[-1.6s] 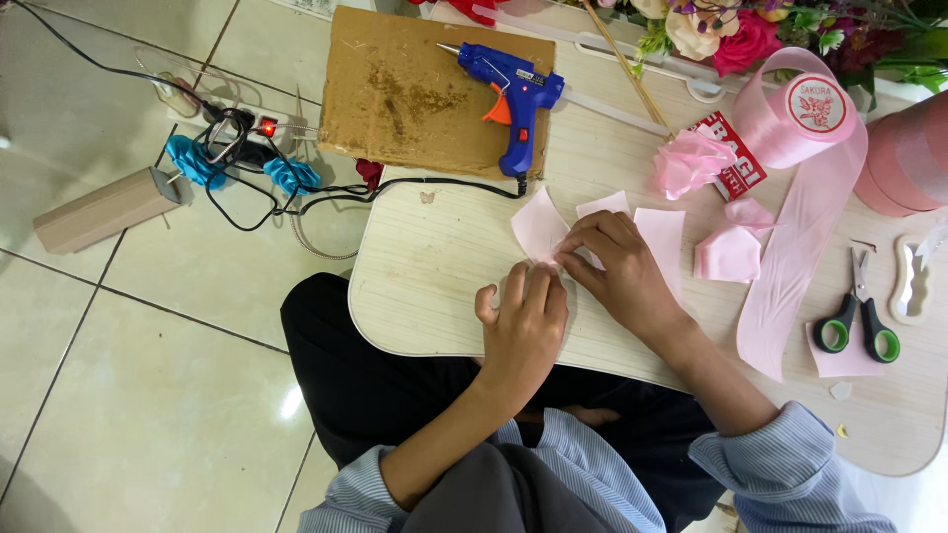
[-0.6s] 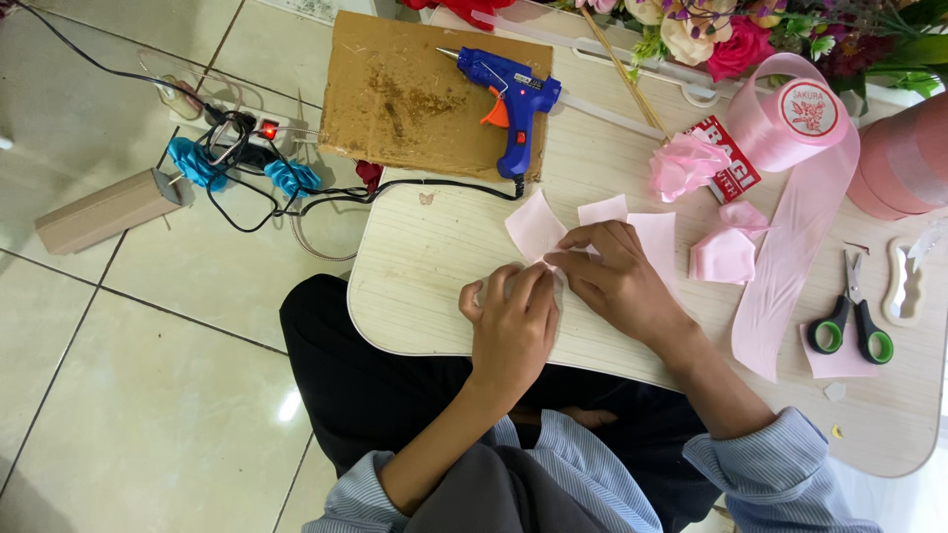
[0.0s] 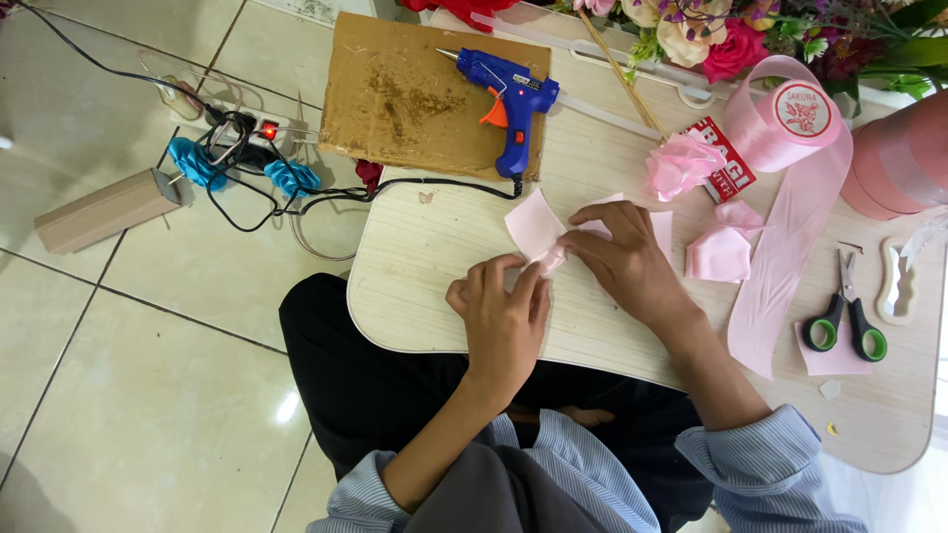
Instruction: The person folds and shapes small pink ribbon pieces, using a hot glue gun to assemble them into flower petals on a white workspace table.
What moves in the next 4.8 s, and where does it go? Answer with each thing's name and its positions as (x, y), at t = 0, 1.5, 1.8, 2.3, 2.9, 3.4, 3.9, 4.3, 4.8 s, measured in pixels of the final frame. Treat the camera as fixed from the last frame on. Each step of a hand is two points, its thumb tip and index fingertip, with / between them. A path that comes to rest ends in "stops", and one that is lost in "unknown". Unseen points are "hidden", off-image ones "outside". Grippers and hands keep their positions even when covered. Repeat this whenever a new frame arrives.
small pink ribbon piece: (538, 231) (534, 260) (531, 257) (515, 254) stops
left hand: (543, 280)/(538, 269) (511, 240)/(520, 227) (506, 230)/(510, 213) (508, 285)/(513, 277) (509, 295)/(520, 280) (508, 294)/(525, 273) (511, 299)/(523, 283) stops
right hand: (571, 242)/(566, 241) (565, 269)/(552, 271) (558, 274)/(555, 278) (541, 272)/(534, 271) (537, 264)/(532, 253) (534, 266)/(530, 249) (535, 265)/(532, 260) stops

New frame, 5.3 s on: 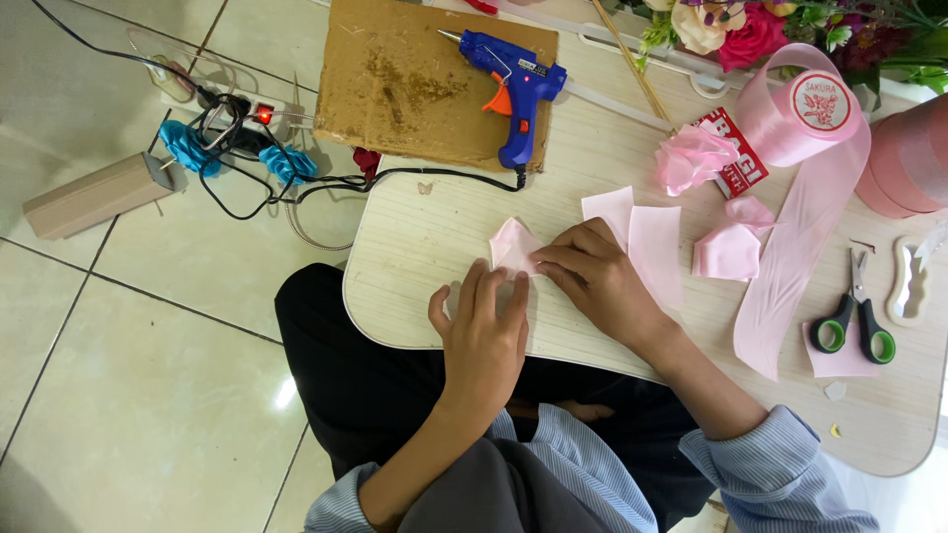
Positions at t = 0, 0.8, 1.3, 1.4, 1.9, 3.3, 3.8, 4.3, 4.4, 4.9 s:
blue hot glue gun: (518, 78) (518, 78) (518, 78) (518, 78) (518, 78) (574, 23) (626, 268) (605, 291) (599, 291) (596, 289)
left hand: (519, 304)/(525, 278) (522, 305)/(525, 271) (521, 307)/(524, 272) (523, 306)/(525, 273) (514, 306)/(528, 283) (517, 308)/(517, 274) (543, 328)/(522, 276) stops
right hand: (542, 262)/(536, 260) (544, 267)/(535, 251) (542, 268)/(534, 251) (543, 269)/(533, 261) (545, 271)/(538, 280) (529, 79)/(527, 64) (619, 297)/(597, 289) (596, 316)/(591, 358) (593, 316)/(589, 357) (588, 317)/(593, 361)

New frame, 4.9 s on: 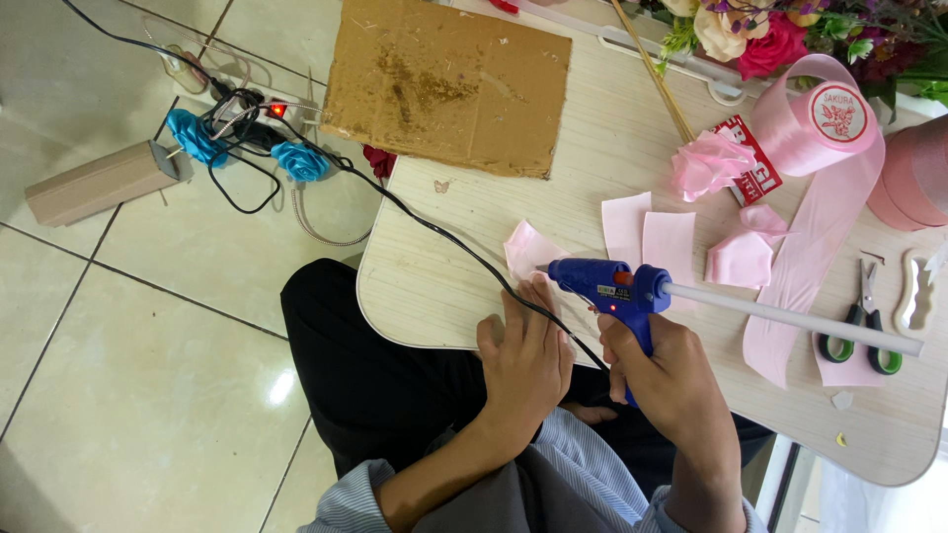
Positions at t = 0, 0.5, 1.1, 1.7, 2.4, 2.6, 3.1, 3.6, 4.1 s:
blue hot glue gun: (616, 293) (625, 284) (629, 275) (670, 194) (532, 95) stops
right hand: (607, 321)/(611, 365) (613, 308)/(616, 349) (616, 298)/(619, 351) (642, 226)/(617, 252) (544, 101)/(571, 144) (554, 154)/(562, 153) (548, 263)/(570, 267) (552, 256)/(572, 262) (570, 217)/(588, 230)

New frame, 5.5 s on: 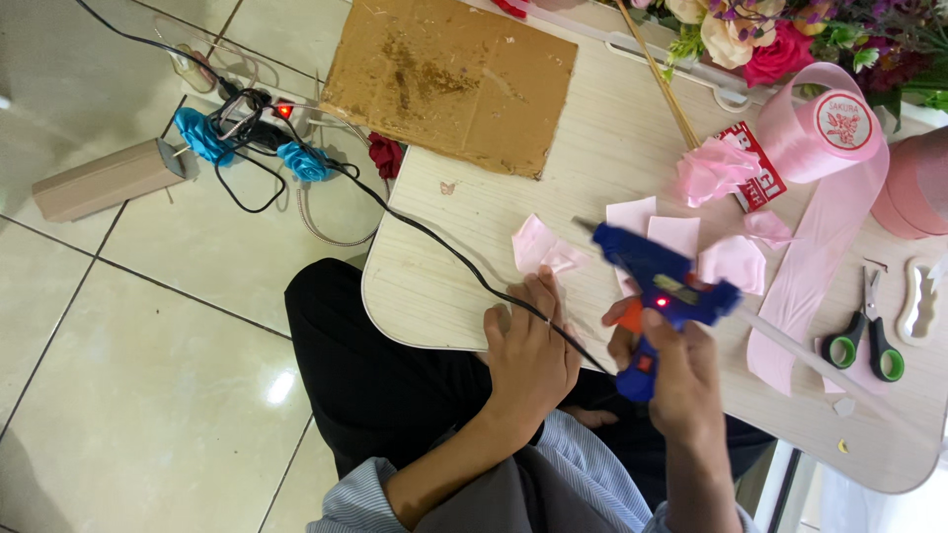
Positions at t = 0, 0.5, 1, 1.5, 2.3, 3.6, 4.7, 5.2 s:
blue hot glue gun: (661, 289) (624, 300) (627, 295) (624, 298) (642, 281) (532, 77) stops
left hand: (567, 327)/(548, 272) (566, 327)/(543, 269) (567, 329)/(544, 268) (564, 327)/(543, 269) (568, 327)/(546, 270) (569, 321)/(555, 267) (560, 268)/(551, 275) (561, 264)/(555, 268)
right hand: (651, 302)/(604, 310) (611, 322)/(599, 363) (611, 315)/(603, 356) (610, 319)/(603, 361) (620, 306)/(605, 342) (587, 264)/(586, 270) (581, 261)/(581, 252) (578, 257)/(580, 250)

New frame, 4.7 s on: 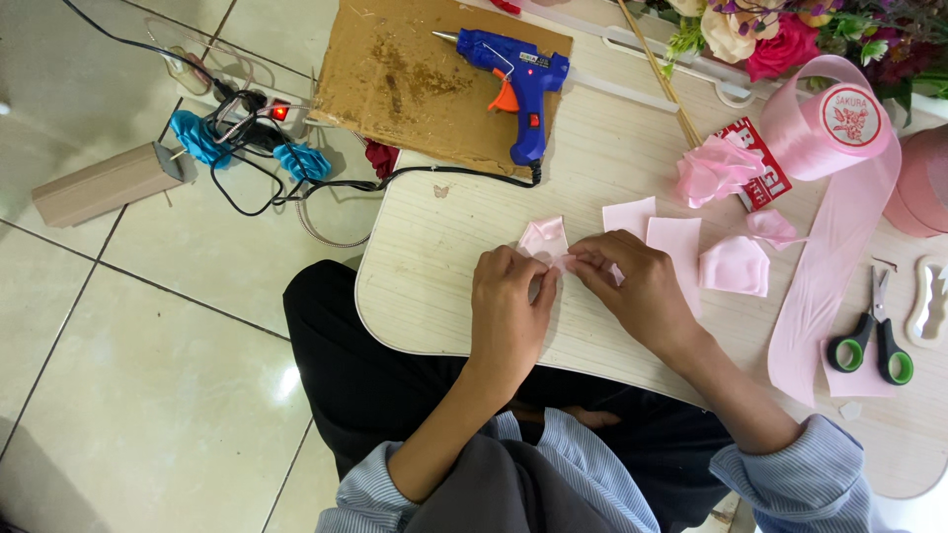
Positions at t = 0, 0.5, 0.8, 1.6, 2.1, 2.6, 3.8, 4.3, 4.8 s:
small pink ribbon piece: (544, 241) (545, 240) (545, 240) (543, 240) (545, 239) (545, 244) (608, 271) (750, 247) (755, 262)
left hand: (553, 272)/(544, 280) (553, 268)/(547, 272) (553, 276)/(554, 275) (553, 281)/(553, 271) (550, 276)/(551, 273) (498, 253)/(504, 226) (592, 272)/(590, 272) (597, 285)/(592, 290) (547, 256)/(554, 248)
right hand: (575, 265)/(574, 256) (571, 261)/(573, 253) (572, 263)/(573, 248) (576, 268)/(565, 265) (564, 273)/(559, 267) (578, 253)/(566, 255) (623, 284)/(621, 300) (759, 269)/(752, 286) (771, 281)/(785, 281)

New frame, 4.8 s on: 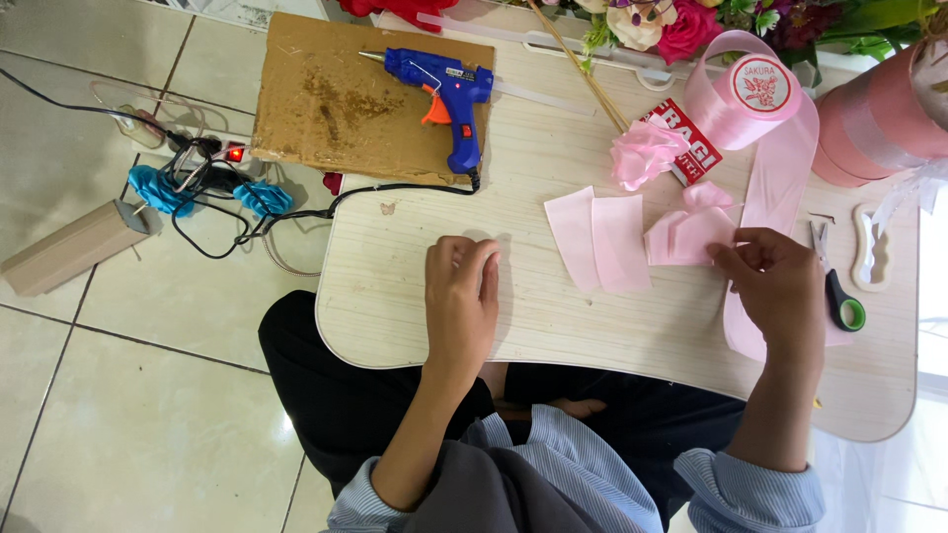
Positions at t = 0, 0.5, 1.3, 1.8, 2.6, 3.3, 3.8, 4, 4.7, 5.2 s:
blue hot glue gun: (450, 89) (450, 89) (450, 89) (450, 89) (520, 166) (578, 291) (568, 295) (567, 296) (576, 293) (574, 295)
small pink ribbon piece: (621, 243) (621, 243) (480, 256) (499, 255) (491, 240) (495, 231) stops
left hand: (492, 256)/(497, 248) (476, 255)/(480, 241) (488, 288)/(480, 273) (511, 295)/(490, 259) (506, 287)/(480, 233) (495, 274)/(476, 227) stops
right hand: (715, 250)/(728, 248) (623, 301)/(625, 269) (509, 305)/(503, 306) (487, 142)/(502, 156) (509, 226)/(504, 209) (566, 314)/(548, 326) (556, 314)/(542, 346) (553, 313)/(544, 354) (561, 312)/(545, 331) (559, 318)/(556, 362)

